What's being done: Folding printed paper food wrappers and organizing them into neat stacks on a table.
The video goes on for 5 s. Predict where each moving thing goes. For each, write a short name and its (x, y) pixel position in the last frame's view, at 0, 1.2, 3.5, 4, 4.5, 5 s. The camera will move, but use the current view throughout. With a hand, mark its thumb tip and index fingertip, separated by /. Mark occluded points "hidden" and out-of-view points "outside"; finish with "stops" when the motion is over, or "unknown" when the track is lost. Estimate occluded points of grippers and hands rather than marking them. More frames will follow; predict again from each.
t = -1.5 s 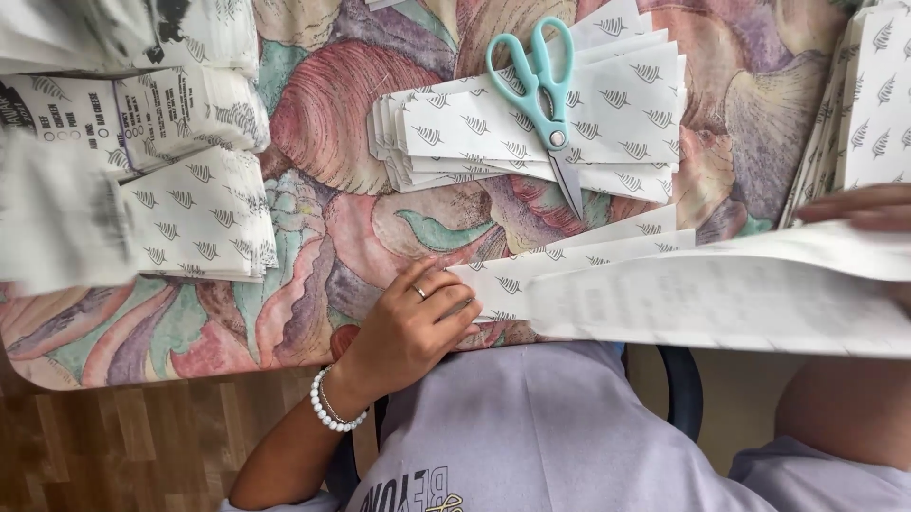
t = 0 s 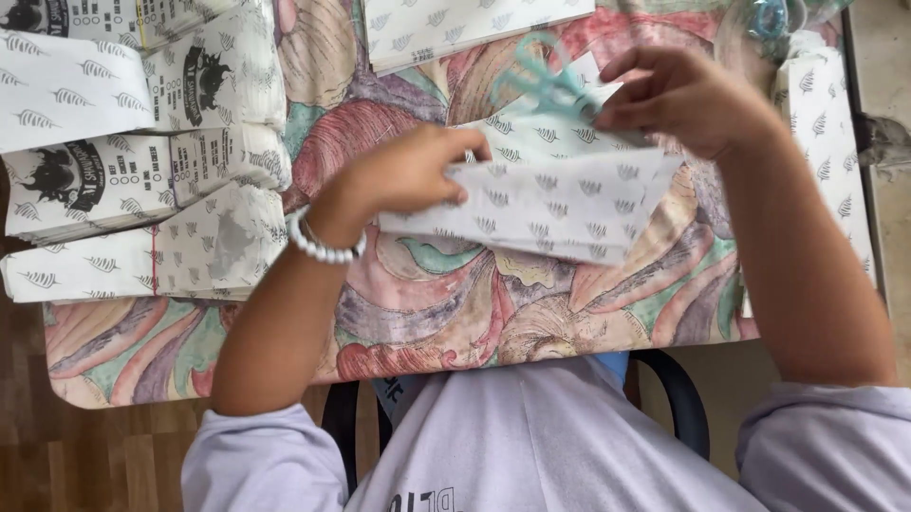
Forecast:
teal-handled scissors: (555, 88) (524, 150) stops
leaf-printed paper wrapper: (534, 203) (553, 145) (538, 148) stops
leaf-printed paper wrapper: hidden (815, 146) (650, 313) (636, 304) (663, 320) (564, 311)
left hand: (459, 198)/(481, 177) (484, 163)/(478, 134) (481, 356)/(469, 293) (473, 298)/(486, 284) (490, 357)/(481, 342) (520, 354)/(503, 322)
right hand: (617, 118)/(608, 91) (769, 165)/(829, 167) unknown

